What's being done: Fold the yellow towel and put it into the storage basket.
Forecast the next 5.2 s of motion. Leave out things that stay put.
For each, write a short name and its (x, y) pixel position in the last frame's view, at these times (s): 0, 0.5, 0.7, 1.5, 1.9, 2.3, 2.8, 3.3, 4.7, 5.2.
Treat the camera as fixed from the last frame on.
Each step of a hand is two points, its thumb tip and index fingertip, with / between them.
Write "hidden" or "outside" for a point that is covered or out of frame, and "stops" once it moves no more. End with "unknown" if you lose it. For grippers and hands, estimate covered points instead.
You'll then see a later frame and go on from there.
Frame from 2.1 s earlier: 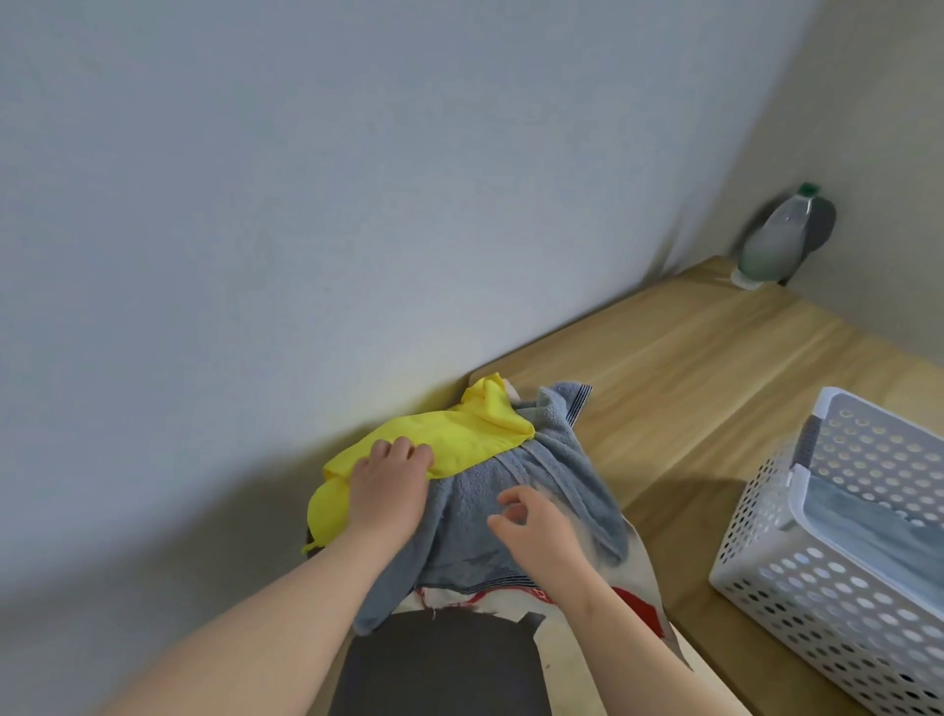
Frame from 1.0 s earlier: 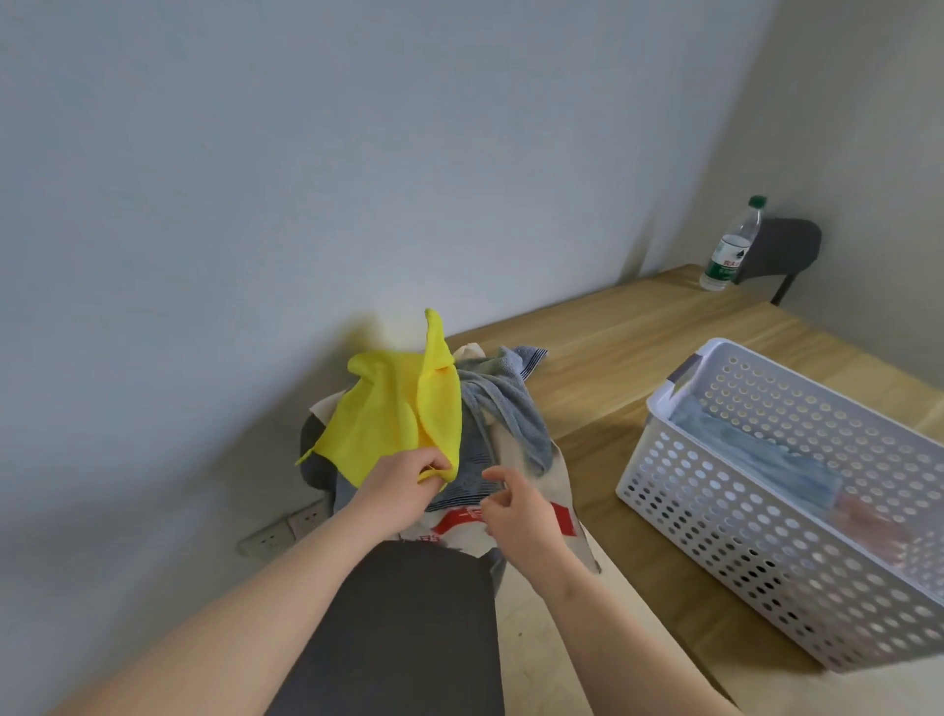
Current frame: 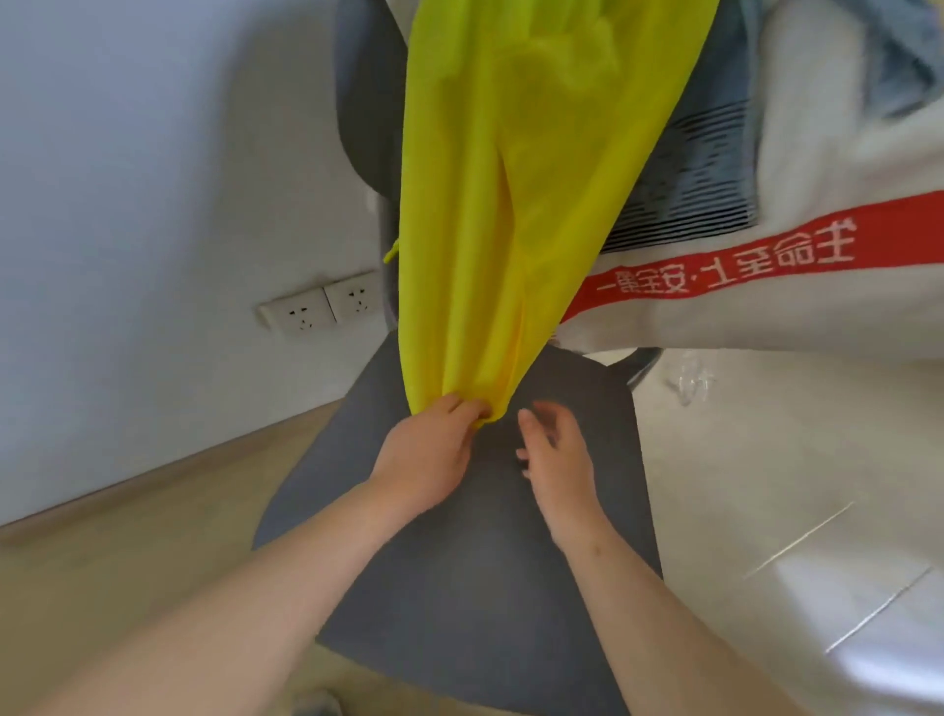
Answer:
yellow towel: (516, 162) (511, 263) (507, 417) (486, 521) (468, 518) (471, 515) (512, 511) (483, 532) (487, 530) (473, 516)
left hand: (472, 419)/(489, 395) (465, 463)/(478, 452) (456, 514)/(471, 488) (458, 566)/(458, 481) (444, 511)/(433, 483) (444, 503)/(440, 448) (445, 504)/(440, 449) (436, 503)/(425, 439) (465, 472)/(449, 417) (450, 460)/(438, 406)
right hand: (516, 406)/(521, 395) (527, 425)/(530, 424) (578, 474)/(566, 475) (539, 572)/(553, 544) (495, 502)/(505, 458) (505, 489)/(506, 500) (669, 517)/(692, 489) (531, 521)/(544, 516) (524, 459)/(529, 441) (495, 451)/(507, 406)

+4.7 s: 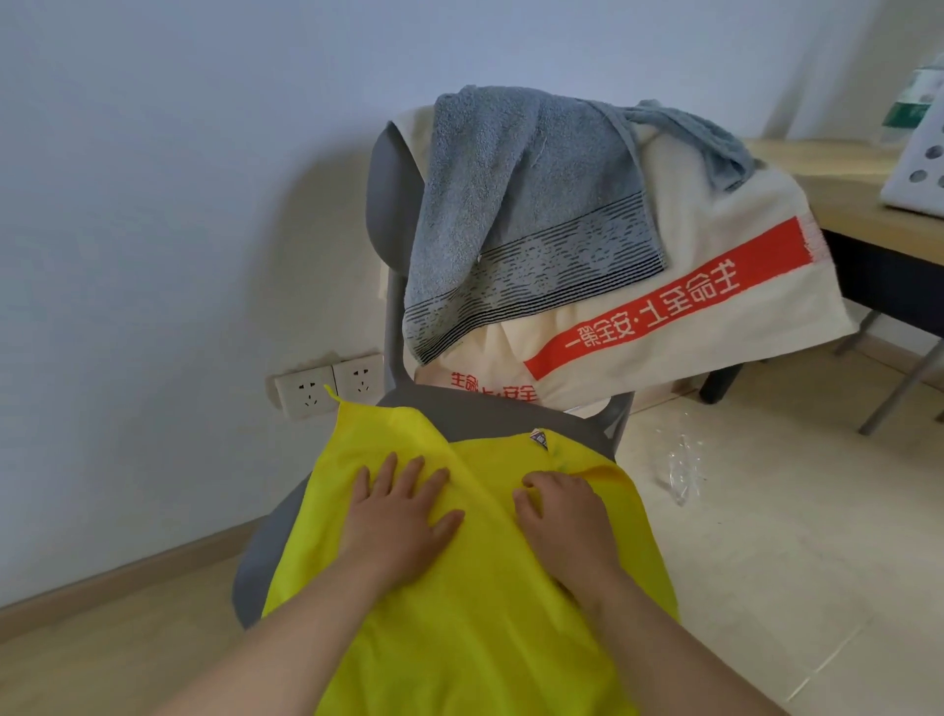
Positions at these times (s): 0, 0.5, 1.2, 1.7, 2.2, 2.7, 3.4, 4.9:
yellow towel: (479, 568) (464, 558) (488, 546) (496, 555) (409, 561) (491, 570) (517, 549) (486, 542)
left hand: (457, 504)/(441, 457) (443, 493)/(431, 448) (501, 585)/(479, 521) (497, 587)/(478, 522) (345, 515)/(347, 507) (457, 525)/(460, 501) (494, 474)/(499, 467) (366, 632)/(390, 591)
right hand: (513, 483)/(518, 475) (486, 485)/(496, 450) (660, 563)/(645, 587) (655, 546)/(646, 532) (432, 571)/(424, 517) (522, 526)/(497, 498) (582, 486)/(555, 464) (569, 580)/(558, 557)

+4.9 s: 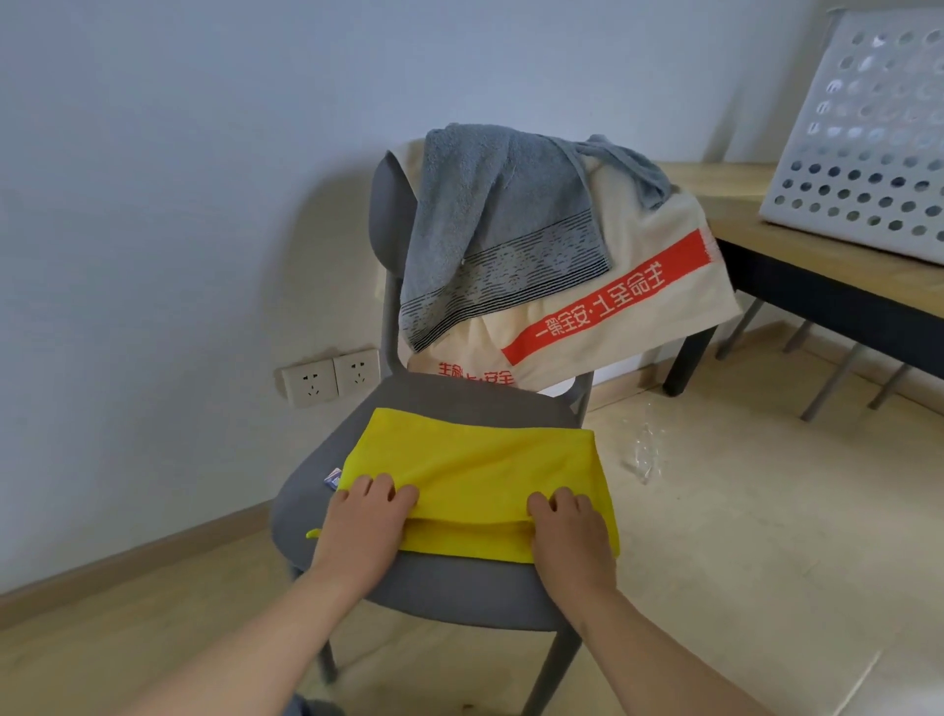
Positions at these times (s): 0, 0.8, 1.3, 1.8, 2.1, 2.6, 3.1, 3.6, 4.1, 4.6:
yellow towel: (472, 484) (461, 436) (463, 440) (470, 455) (483, 470) (494, 474) (470, 475) (453, 463) (488, 467) (510, 460)
left hand: (378, 557)/(397, 523) (342, 467)/(355, 447) (324, 487)/(346, 484) (373, 494)/(368, 475) (386, 476)/(391, 478) (441, 483)/(425, 439) (396, 442)/(394, 423) (380, 450)/(389, 449) (414, 451)/(409, 436) (438, 438)/(434, 444)
right hand: (537, 509)/(529, 496) (563, 464)/(549, 459) (583, 482)/(558, 477) (579, 489)/(597, 481) (611, 500)/(608, 506) (608, 472)/(608, 472) (551, 414)/(552, 416) (417, 503)/(417, 489) (522, 507)/(506, 499) (557, 480)/(541, 479)

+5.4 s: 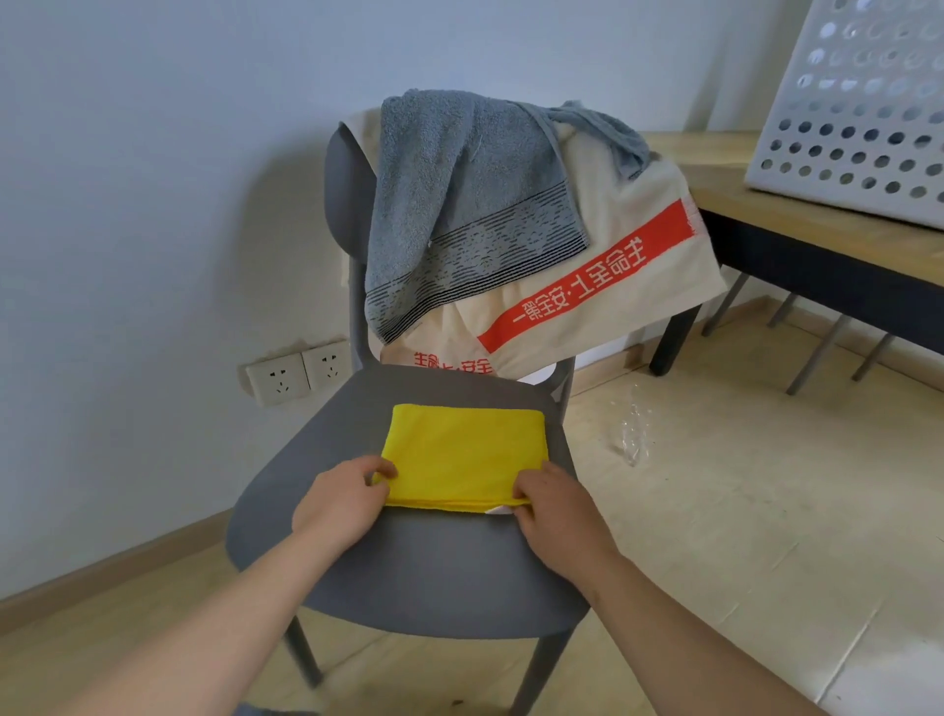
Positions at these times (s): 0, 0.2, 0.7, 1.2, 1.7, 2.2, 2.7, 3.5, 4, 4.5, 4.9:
yellow towel: (465, 456) (453, 462) (457, 462) (466, 473) (425, 469) (429, 477) (475, 460) (458, 486) (454, 461) (454, 463) (456, 469)
left hand: (376, 479)/(399, 470) (384, 466)/(387, 481) (427, 498)/(423, 453) (438, 505)/(415, 445) (437, 503)/(407, 440) (423, 419)/(401, 418) (418, 480)/(420, 472) (411, 492)/(407, 495) (406, 433)/(395, 433) (396, 438)/(405, 423) (412, 450)/(378, 443)
right hand: (514, 491)/(511, 491) (524, 466)/(530, 504) (540, 480)/(547, 472) (537, 461)/(548, 456) (448, 482)/(437, 470) (455, 502)/(438, 493) (425, 552)/(437, 511) (495, 537)/(499, 481) (505, 438)/(507, 459) (497, 447)/(521, 407) (498, 456)/(511, 461)

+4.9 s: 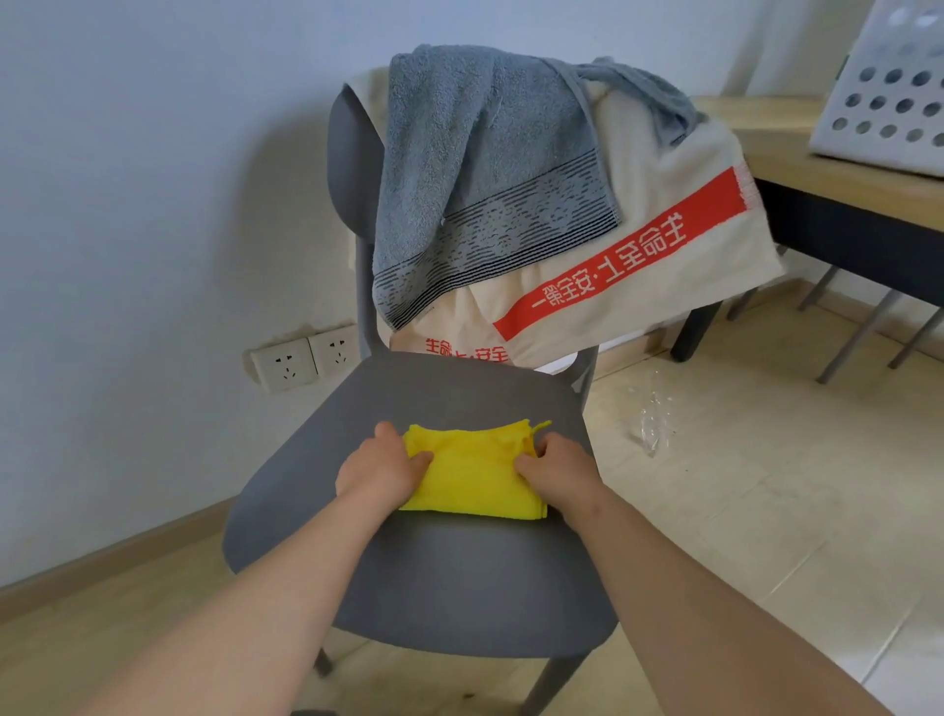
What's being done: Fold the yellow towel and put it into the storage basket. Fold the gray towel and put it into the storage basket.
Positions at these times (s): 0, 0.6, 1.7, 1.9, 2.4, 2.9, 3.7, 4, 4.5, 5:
yellow towel: (472, 471) (472, 354) outside outside outside outside outside stops
gray towel with dark stripes: (497, 159) (497, 159) (497, 159) (497, 159) (497, 159) (497, 159) (497, 159) (497, 159) (512, 173) (503, 169)
left hand: (424, 446)/(389, 436) (422, 330)/(420, 332) outside outside outside outside outside outside (474, 44)/(483, 39) (463, 34)/(466, 51)
right hand: (517, 454)/(532, 461) (503, 339)/(506, 360) outside outside outside outside outside outside (558, 30)/(550, 51) (533, 53)/(516, 11)

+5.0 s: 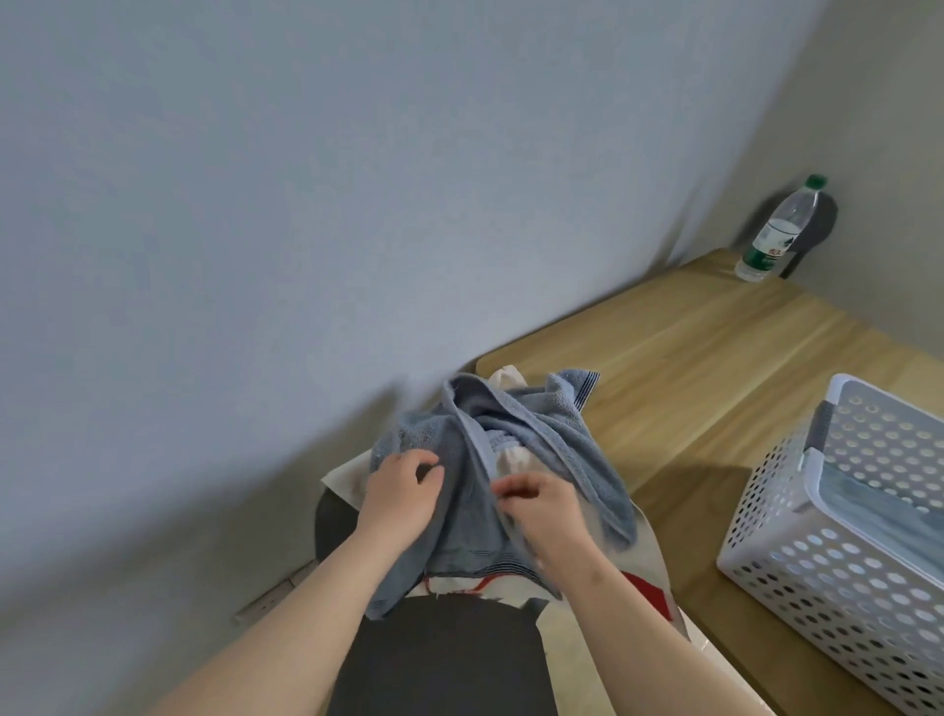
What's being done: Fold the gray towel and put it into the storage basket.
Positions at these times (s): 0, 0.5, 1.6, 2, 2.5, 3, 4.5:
gray towel with dark stripes: (472, 487) (464, 478) (495, 454) (424, 633) (437, 640) (418, 632) (410, 655)
left hand: (438, 460)/(439, 449) (485, 597)/(517, 597) (429, 710)/outside outside outside outside outside
right hand: (505, 506)/(491, 495) (578, 544)/(576, 546) (504, 657)/(491, 637) outside outside outside outside

